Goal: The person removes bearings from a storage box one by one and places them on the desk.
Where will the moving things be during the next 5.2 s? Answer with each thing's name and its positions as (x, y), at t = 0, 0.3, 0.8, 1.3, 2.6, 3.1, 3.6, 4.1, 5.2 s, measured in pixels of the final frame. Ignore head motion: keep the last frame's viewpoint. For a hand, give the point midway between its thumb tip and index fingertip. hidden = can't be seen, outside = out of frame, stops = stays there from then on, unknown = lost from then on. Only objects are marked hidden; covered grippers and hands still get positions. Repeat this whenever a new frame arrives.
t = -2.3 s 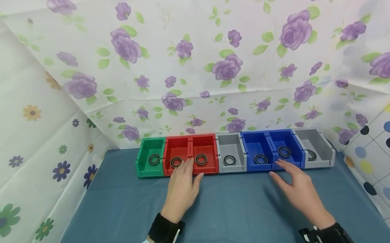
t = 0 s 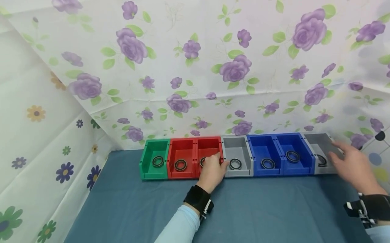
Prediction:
black and silver ball bearing: (321, 161) (321, 161) (321, 161) (321, 161) (321, 156) (333, 149) (337, 154) (328, 171) (312, 187)
right hand: (325, 146) (326, 149) (323, 150) (310, 154) (312, 157) (320, 147) (326, 150) (317, 170) (301, 184)

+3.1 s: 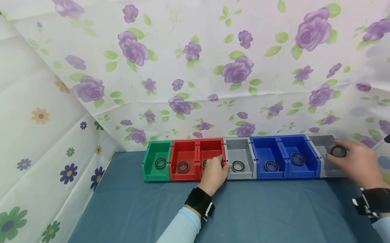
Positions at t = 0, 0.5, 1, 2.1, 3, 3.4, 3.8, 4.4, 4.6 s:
black and silver ball bearing: (339, 152) (343, 157) (334, 175) (317, 190) stops
right hand: (325, 150) (332, 152) (323, 173) (306, 188) (304, 187) (303, 185) (297, 169) (290, 154) (288, 154)

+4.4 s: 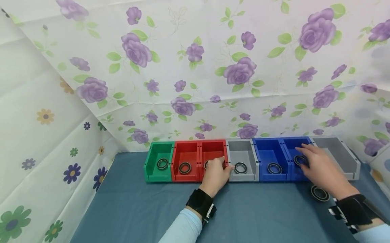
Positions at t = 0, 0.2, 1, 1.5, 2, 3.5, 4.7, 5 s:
black and silver ball bearing: (300, 161) (300, 161) (298, 161) (297, 161) (297, 161) (298, 161) (304, 161) (305, 167)
right hand: (293, 156) (291, 156) (289, 158) (289, 159) (291, 160) (291, 161) (294, 159) (295, 166)

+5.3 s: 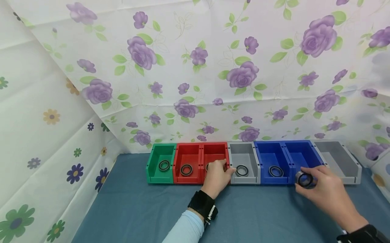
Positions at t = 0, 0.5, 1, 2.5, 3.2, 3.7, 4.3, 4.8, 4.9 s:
black and silver ball bearing: (305, 179) (302, 192) (299, 195) stops
right hand: (294, 177) (290, 188) (289, 191) (289, 195) (278, 171) (266, 160) (262, 161) (260, 163) (261, 164)

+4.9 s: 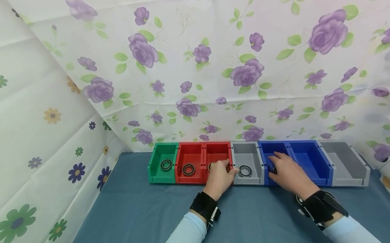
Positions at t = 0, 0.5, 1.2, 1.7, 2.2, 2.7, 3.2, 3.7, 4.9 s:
black and silver ball bearing: (276, 171) (273, 168) (271, 166) (271, 166) (271, 166) (272, 166) (275, 165) (282, 163) (288, 188)
right hand: (264, 164) (264, 164) (266, 164) (265, 166) (266, 168) (265, 165) (267, 162) (272, 161) (278, 185)

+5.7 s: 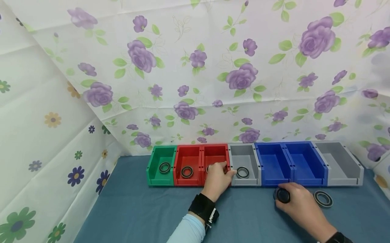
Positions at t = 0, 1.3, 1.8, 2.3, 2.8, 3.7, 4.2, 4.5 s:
right hand: (272, 192) (271, 195) (270, 191) (257, 175) (241, 163) (233, 163) (232, 164) (233, 168)

